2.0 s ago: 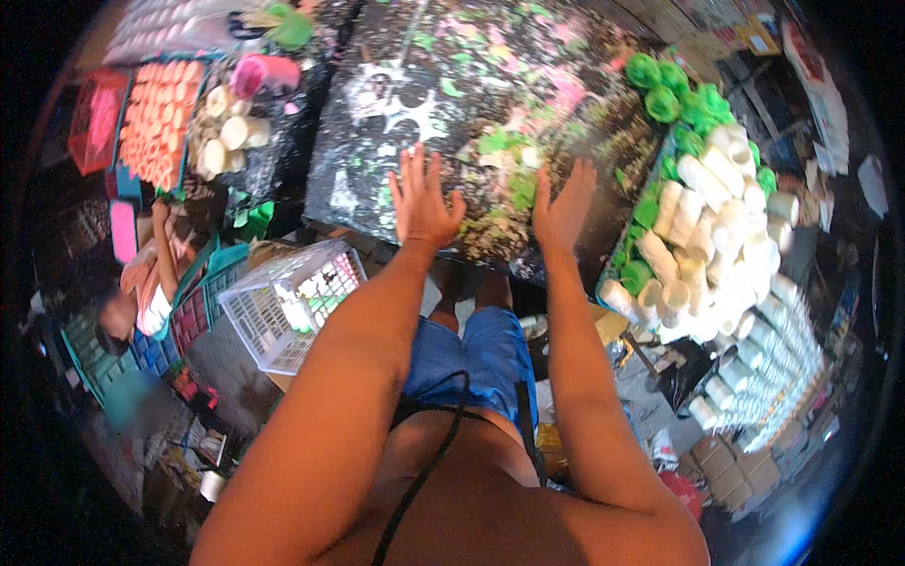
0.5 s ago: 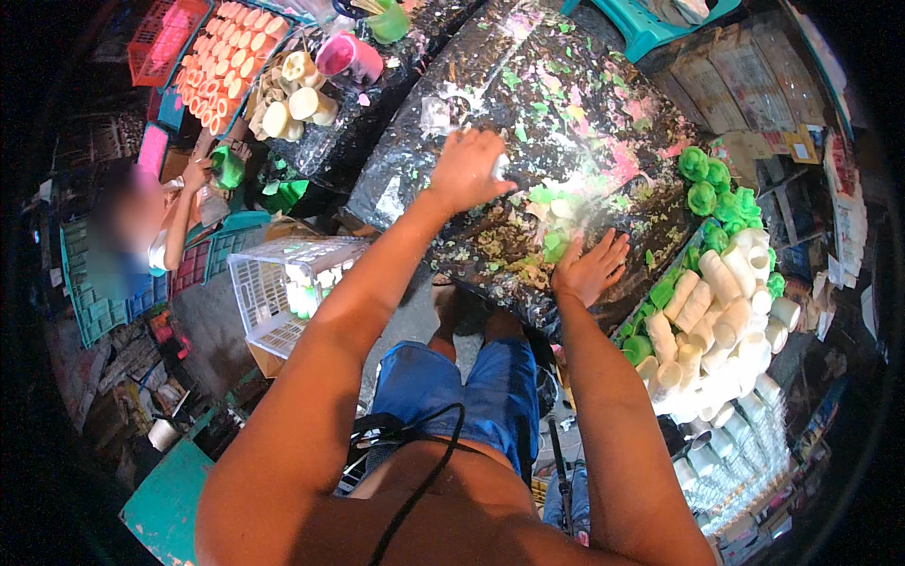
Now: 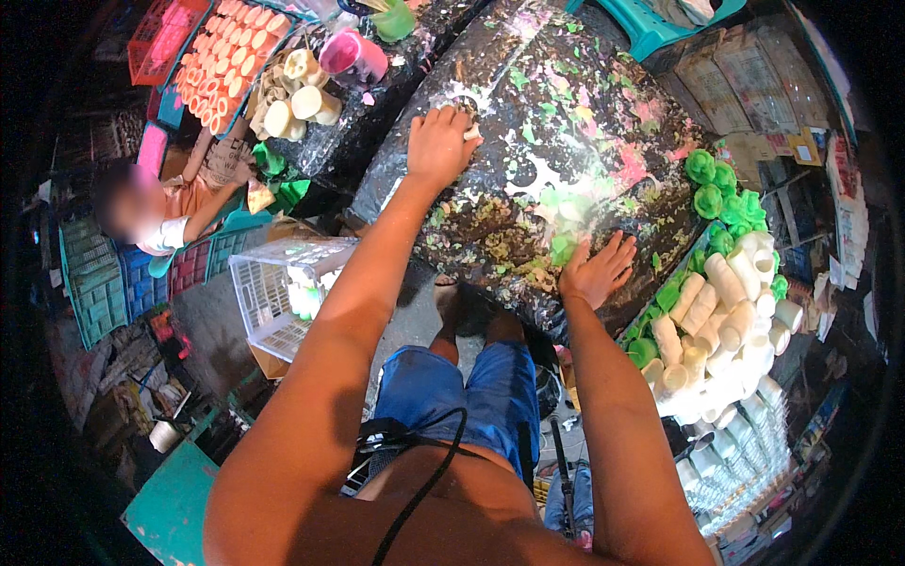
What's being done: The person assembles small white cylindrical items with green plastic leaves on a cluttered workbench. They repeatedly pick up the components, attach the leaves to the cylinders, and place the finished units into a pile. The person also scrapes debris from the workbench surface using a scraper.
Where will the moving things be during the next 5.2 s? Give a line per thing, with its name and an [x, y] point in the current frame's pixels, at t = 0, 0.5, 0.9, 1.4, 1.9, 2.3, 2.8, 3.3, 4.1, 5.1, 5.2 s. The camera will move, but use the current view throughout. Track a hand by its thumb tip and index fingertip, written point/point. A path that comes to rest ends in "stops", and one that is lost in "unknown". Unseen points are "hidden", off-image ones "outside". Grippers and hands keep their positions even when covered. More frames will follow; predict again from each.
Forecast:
metal scraper with white handle: hidden hidden [235, 216] [235, 216] [269, 210] [582, 285] [562, 322] [547, 280] [663, 253] [691, 124] [691, 122]
left hand: [478, 141]/[465, 121] [495, 130]/[484, 114] [465, 104]/[464, 82] [329, 182]/[321, 186] [274, 197]/[278, 194] [526, 247]/[536, 240] [504, 205]/[500, 163] [490, 196]/[484, 156] unknown

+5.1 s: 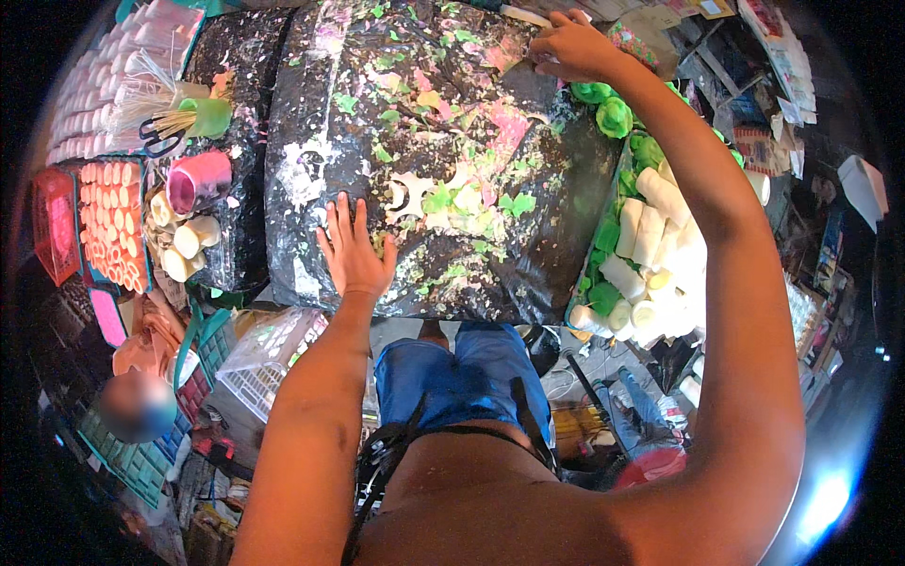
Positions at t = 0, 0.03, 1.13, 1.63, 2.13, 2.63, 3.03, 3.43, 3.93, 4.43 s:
metal scraper with white handle: [552, 54] [551, 53] [526, 128] [531, 82] [521, 132] [518, 106] [498, 192] [536, 137] [526, 192] [493, 59]
pile of pink and green wax scraps: [464, 201] [464, 201] [464, 201] [464, 201] [464, 201] [464, 201] [450, 226] stops
right hand: [543, 63]/[544, 52] [543, 64]/[542, 53] [538, 142]/[539, 119] [528, 108]/[527, 93] [531, 143]/[522, 128] [518, 129]/[525, 115] [500, 208]/[500, 193] [524, 150]/[539, 139] [519, 197]/[529, 179] [486, 71]/[483, 50]

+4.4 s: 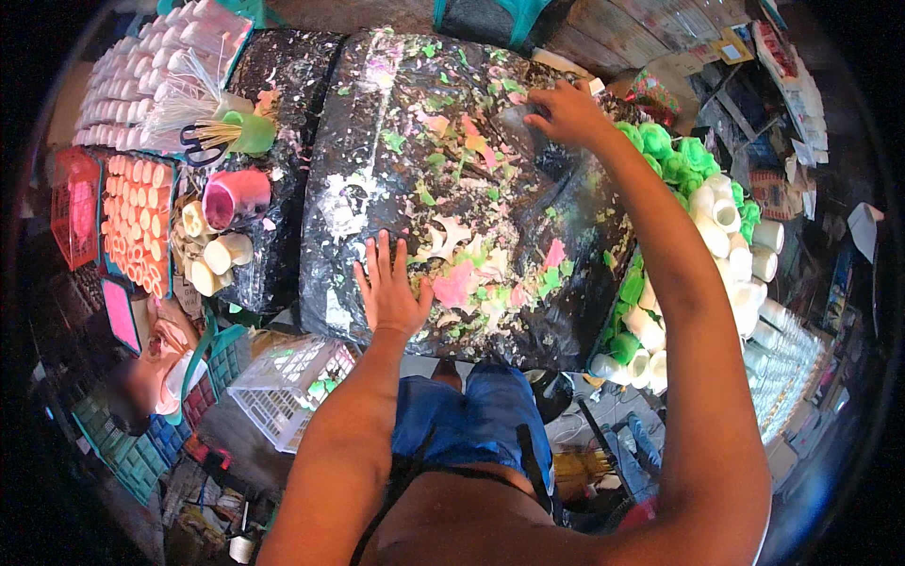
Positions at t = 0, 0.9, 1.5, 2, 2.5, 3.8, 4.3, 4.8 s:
metal scraper with white handle: [537, 112] [524, 95] [496, 164] [468, 57] [451, 71] [451, 121] [432, 155] [433, 127]
pile of pink and green wax scraps: [484, 277] [484, 277] [479, 267] [474, 256] [474, 256] [474, 256] [468, 253] [474, 264]
right hand: [526, 121]/[524, 100] [514, 98]/[522, 84] [493, 190]/[479, 173] [458, 57]/[458, 42] [442, 77]/[440, 62] [465, 130]/[452, 119] [419, 178]/[414, 164] [424, 135]/[424, 117]

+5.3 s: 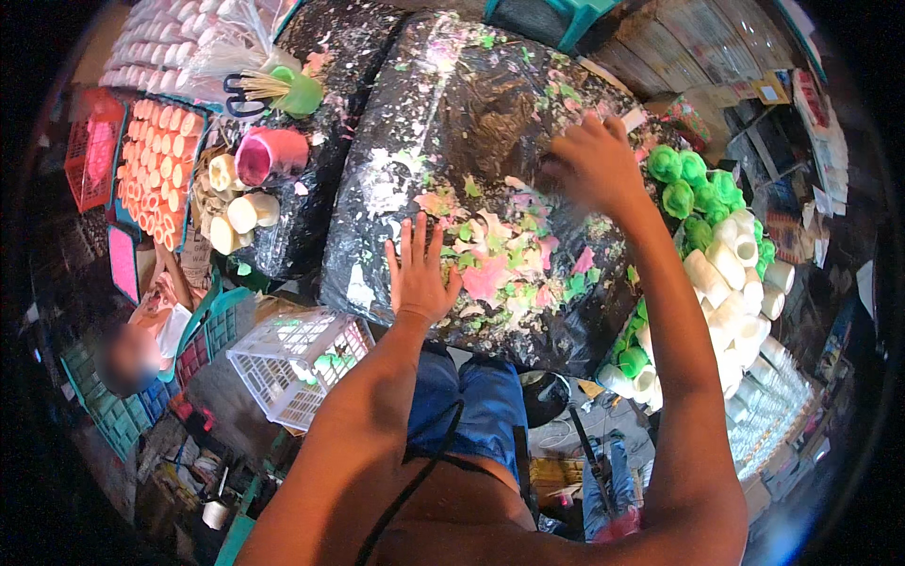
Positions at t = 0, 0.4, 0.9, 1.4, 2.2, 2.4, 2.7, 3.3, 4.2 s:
metal scraper with white handle: [568, 164] [511, 160] [593, 171] [584, 199] [624, 254] [618, 280] [596, 294] [640, 80] [633, 90]
right hand: [554, 168]/[556, 150] [492, 171]/[492, 154] [577, 174]/[586, 163] [568, 192]/[581, 185] [613, 243]/[628, 246] [620, 267]/[630, 275] [595, 290]/[611, 288] [625, 88]/[625, 70] [619, 100]/[613, 80]

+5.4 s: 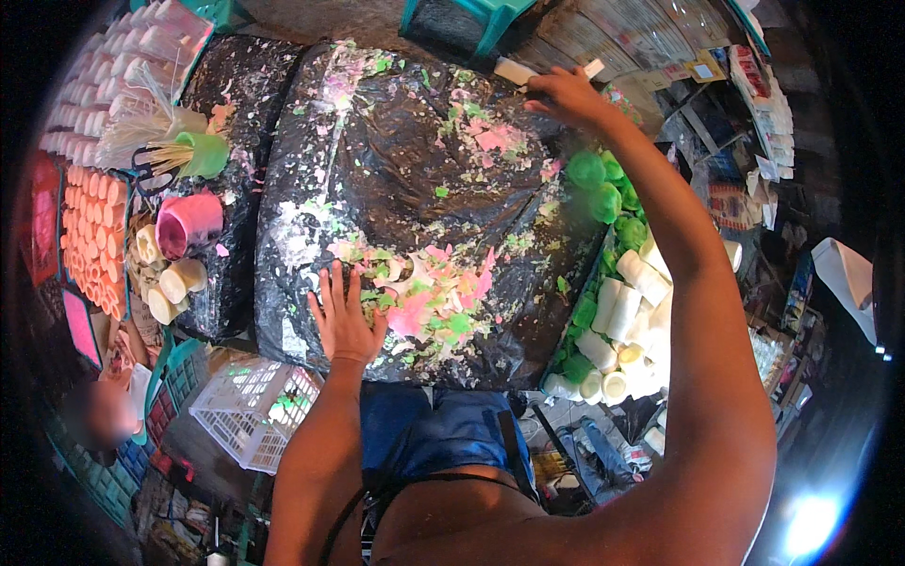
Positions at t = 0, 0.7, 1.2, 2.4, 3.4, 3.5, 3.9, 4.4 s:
metal scraper with white handle: [552, 102] [543, 100] [495, 105] [415, 76] [391, 84] [391, 72] [364, 77] [448, 75]
right hand: [526, 109]/[527, 91] [520, 101]/[524, 89] [473, 116]/[473, 103] [398, 79]/[401, 67] [366, 101]/[361, 89] [370, 83]/[366, 72] [338, 97]/[335, 83] [422, 81]/[429, 68]

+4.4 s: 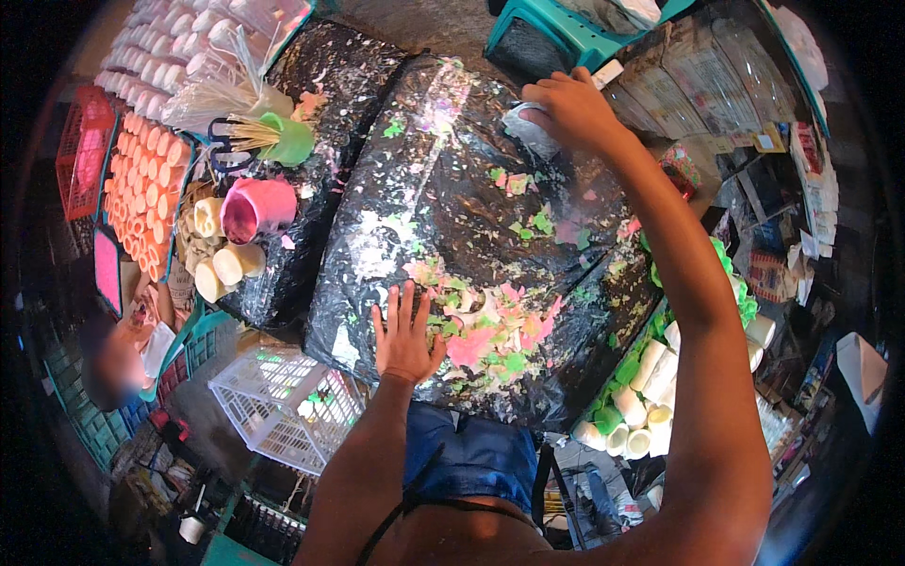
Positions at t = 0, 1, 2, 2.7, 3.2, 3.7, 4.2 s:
metal scraper with white handle: [549, 119] [692, 188] [608, 273] [659, 172] [652, 178] [604, 220] [655, 177]
right hand: [524, 119]/[531, 107] [687, 187]/[682, 158] [600, 266]/[598, 251] [660, 175]/[641, 153] [648, 189]/[634, 168] [598, 225]/[593, 203] [644, 193]/[634, 168]

